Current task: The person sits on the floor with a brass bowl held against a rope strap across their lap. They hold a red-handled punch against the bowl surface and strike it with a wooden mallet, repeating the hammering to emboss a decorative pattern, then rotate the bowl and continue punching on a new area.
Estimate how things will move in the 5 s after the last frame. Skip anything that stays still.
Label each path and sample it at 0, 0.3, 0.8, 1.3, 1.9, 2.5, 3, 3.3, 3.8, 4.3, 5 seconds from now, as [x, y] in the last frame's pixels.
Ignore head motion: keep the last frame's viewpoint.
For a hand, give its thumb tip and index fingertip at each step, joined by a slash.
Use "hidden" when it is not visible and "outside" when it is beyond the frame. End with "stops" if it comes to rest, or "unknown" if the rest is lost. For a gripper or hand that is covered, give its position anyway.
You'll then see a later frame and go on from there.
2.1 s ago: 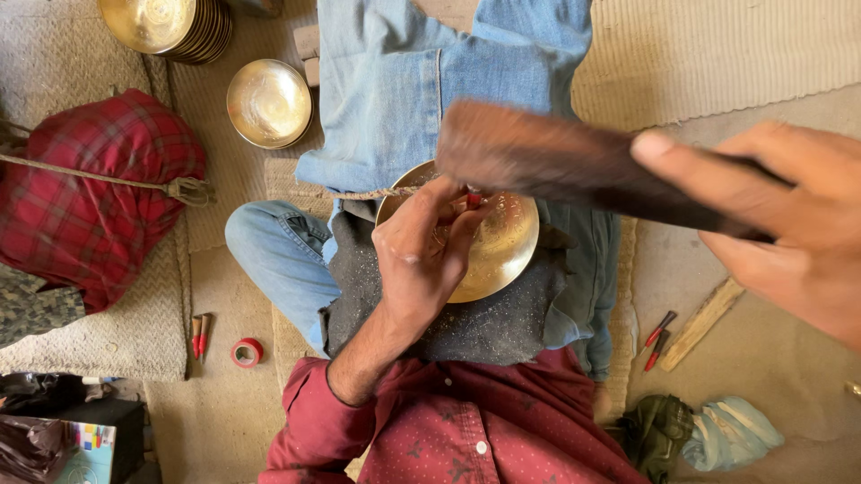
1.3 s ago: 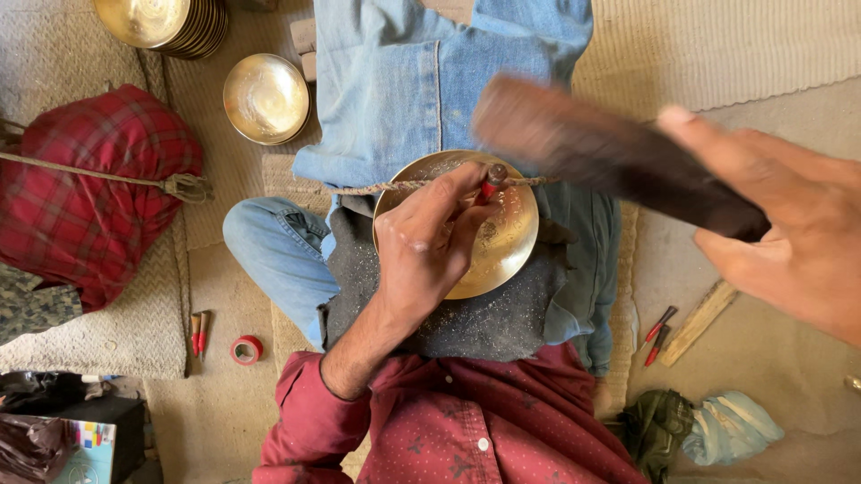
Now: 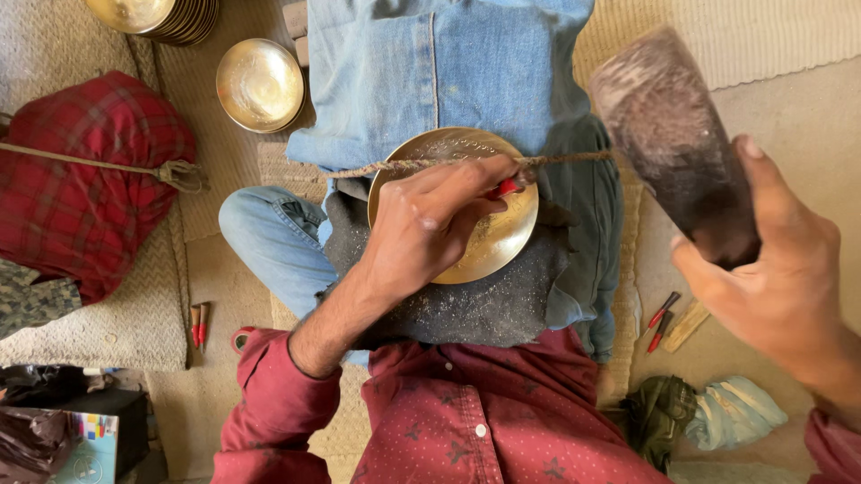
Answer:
dark wooden mallet: [679, 151] [621, 192] [654, 178] [621, 230] [611, 298] [623, 304] [641, 313] [641, 313] [641, 313] [641, 313] [629, 305]
red-handled metal punch: [509, 186] [522, 195] [524, 199] [530, 219] [373, 199] [383, 168] [375, 169] [381, 175] [395, 197] [377, 220] [390, 238]
left hand: [489, 206]/[504, 166] [498, 209]/[522, 178] [503, 216]/[533, 177] [504, 236]/[543, 197] [384, 200]/[363, 204] [391, 174]/[377, 179] [388, 169]/[373, 183] [385, 172]/[380, 173] [394, 194]/[380, 201] [393, 213]/[368, 235] [396, 233]/[381, 249]
right hand: [686, 243]/[711, 161] [675, 254]/[703, 169] [668, 253]/[674, 186] [651, 281]/[692, 240] [624, 299]/[625, 270] [525, 204]/[533, 184] [525, 175]/[514, 172] [525, 168]/[520, 173] [534, 202]/[535, 199] [543, 200]/[549, 199] [545, 184]/[553, 182]

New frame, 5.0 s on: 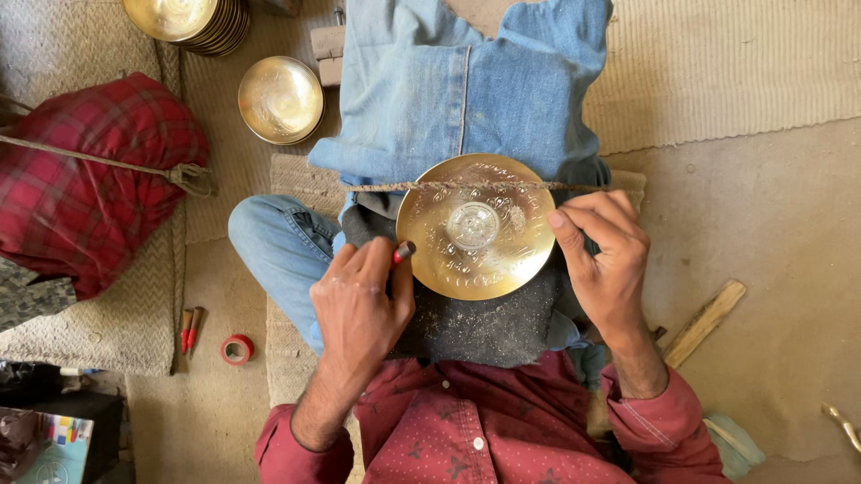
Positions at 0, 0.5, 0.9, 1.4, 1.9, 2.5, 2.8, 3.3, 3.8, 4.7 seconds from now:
dark wooden mallet: [621, 335] [614, 332] [640, 295] [806, 266] [650, 204] [650, 202] [670, 185] [669, 241] [718, 248] [685, 264]
red-handled metal punch: [400, 254] [481, 210] [506, 204] [506, 200] [509, 201] [521, 205] [528, 207] [543, 230] [520, 222] [535, 240]
left hand: [405, 250]/[390, 264] [483, 227]/[481, 191] [509, 223]/[506, 180] [505, 216]/[505, 180] [509, 217]/[508, 176] [506, 222]/[527, 176] [512, 228]/[533, 182] [510, 244]/[562, 203] [505, 238]/[523, 202] [512, 253]/[553, 219]
right hand: [550, 214]/[557, 212] [638, 335]/[627, 298] [622, 323]/[642, 312] [716, 289]/[751, 270] [726, 271]/[717, 195] [709, 259]/[710, 169] [705, 277]/[681, 187] [680, 306]/[717, 231] [647, 323]/[714, 249] [641, 310]/[684, 274]

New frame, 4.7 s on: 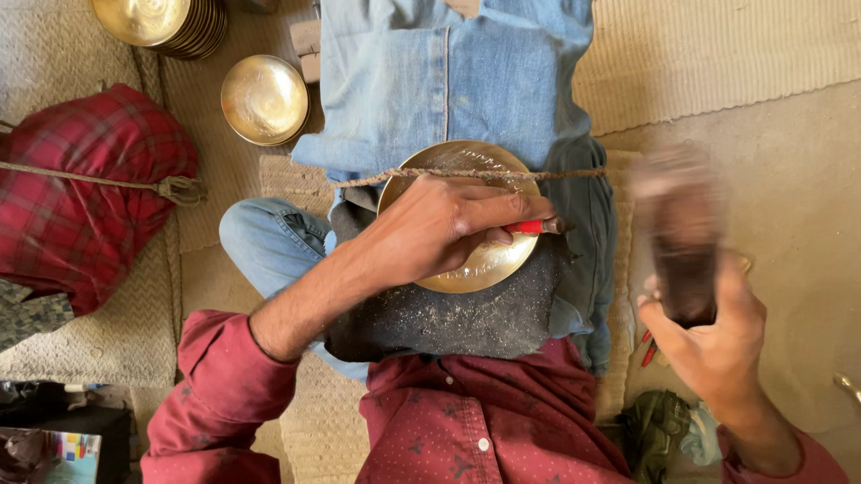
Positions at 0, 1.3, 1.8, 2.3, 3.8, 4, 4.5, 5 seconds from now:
dark wooden mallet: hidden [677, 284] [651, 276] [622, 229] stops
red-handled metal punch: [530, 226] [531, 253] [453, 175] [302, 262] [384, 228] [414, 310] [73, 83] [118, 66]
embossed brass bowl: [459, 216] [459, 216] [459, 216] [459, 216] [463, 222] [469, 192] [166, 2] outside
twisted rope strap: [464, 172] [464, 172] [464, 172] [464, 172] [448, 134] [445, 131] [449, 132] [451, 146]
left hand: [507, 241]/[547, 204] [475, 247]/[561, 240] [450, 193]/[468, 163] [324, 246]/[324, 246] [404, 210]/[395, 200] [410, 246]/[394, 222] outside/[64, 16] outside
right hand: [643, 291]/[685, 251] [625, 302]/[688, 290] [624, 293]/[685, 267] [624, 259]/[671, 226] [547, 132]/[552, 130] [548, 128]/[548, 125] [552, 122]/[555, 114] [543, 123]/[553, 103]

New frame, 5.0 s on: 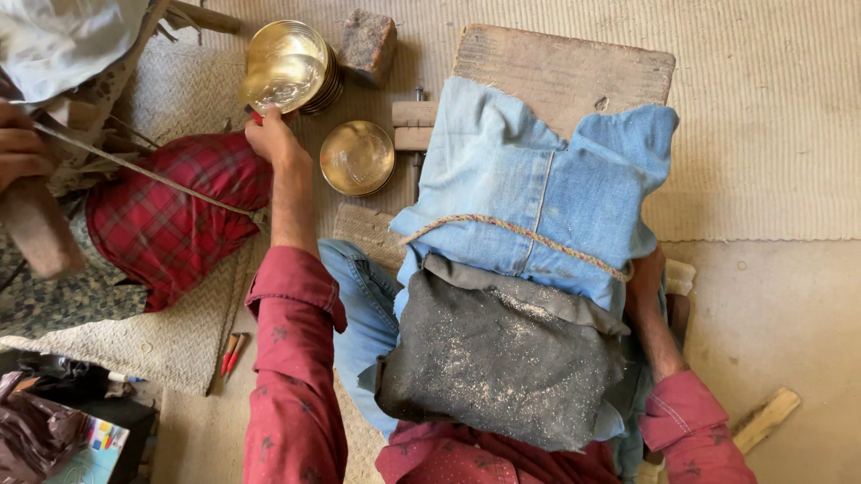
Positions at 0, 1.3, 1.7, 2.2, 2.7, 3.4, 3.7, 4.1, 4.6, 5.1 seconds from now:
red-handled metal punch: [256, 117] [314, 179] [316, 171] [314, 175] [316, 133] [448, 255] [449, 257] [437, 267] [372, 276] hidden
embossed brass bowl: [357, 157] [351, 172] [351, 168] [353, 162] [340, 150] [534, 314] [529, 299] [531, 307] stops
twisted rope strap: [518, 230] [521, 224] [523, 225] [522, 227] [538, 237] [613, 261] [559, 314] [578, 305] [543, 299] [526, 299]
left hand: [254, 59]/[249, 60] [326, 166]/[325, 170] [326, 162]/[317, 169] [332, 156]/[326, 165] [316, 114]/[310, 122] [470, 258]/[448, 259] [461, 261]/[439, 257] [463, 270]/[453, 235] [399, 268]/[390, 256] [343, 346]/[325, 338]
right hand: [603, 222]/[614, 205] [605, 221]/[616, 215] [598, 225]/[608, 221] [608, 216]/[613, 208] [636, 218]/[634, 202] [635, 320]/[622, 271] [626, 329]/[614, 318] [673, 296]/[674, 281] [654, 294]/[667, 272] [674, 344]/[689, 303]

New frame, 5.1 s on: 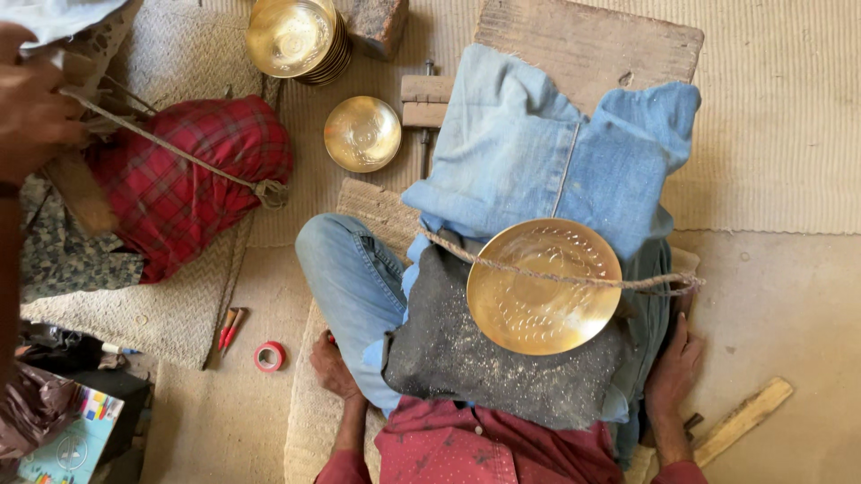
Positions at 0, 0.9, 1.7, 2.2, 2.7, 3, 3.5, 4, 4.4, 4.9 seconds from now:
red-handled metal punch: hidden hidden hidden hidden hidden hidden hidden [348, 305] [351, 302] [330, 345]
embossed brass bowl: [543, 286] [543, 286] [543, 286] [544, 286] [676, 335] [363, 57] [373, 96] [373, 135] [364, 134] [376, 136]
embossed brass bowl: [362, 133] [362, 133] [362, 133] [363, 134] [367, 137] [362, 139] [319, 172] [351, 249] [358, 239] [530, 220]
left hand: [342, 325]/[323, 316] [338, 325]/[322, 319] [300, 236]/[303, 232] [361, 141]/[329, 137] [351, 146]/[328, 134] [339, 140]/[321, 133] [288, 194]/[281, 184] [322, 288]/[319, 280] [323, 281]/[321, 268] [458, 246]/[460, 220]
right hand: [672, 332]/[690, 292] [640, 342]/[661, 311] [691, 317]/[705, 291] [598, 310]/[631, 257] [713, 242]/[699, 181] [421, 70]/[391, 31] [368, 69]/[352, 62] [389, 125]/[366, 112] [349, 125]/[344, 92] [603, 251]/[597, 199]

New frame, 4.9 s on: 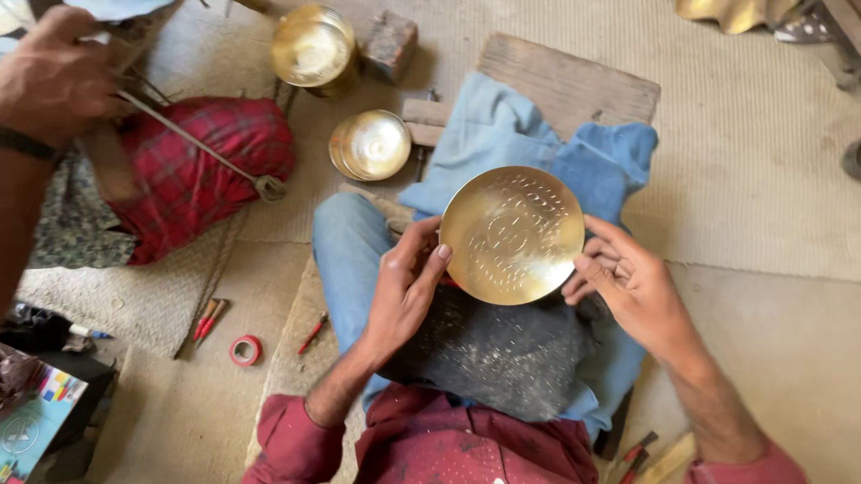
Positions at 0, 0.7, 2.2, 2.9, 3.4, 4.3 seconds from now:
embossed brass bowl: [511, 235] [569, 239] [512, 270] [506, 269] [518, 277] [517, 282]
twisted rope strap: [483, 250] [483, 250] [553, 244] [564, 246] [521, 233] [554, 251]
left hand: [446, 246]/[451, 224] [489, 293]/[489, 282] [484, 225]/[485, 214] [482, 222]/[482, 211] [378, 140]/[388, 127] [491, 248]/[489, 206]
right hand: [575, 262]/[571, 217] [680, 259]/[676, 247] [658, 250]/[662, 231] [662, 299]/[673, 294] [624, 299]/[633, 268] [642, 268]/[645, 261]

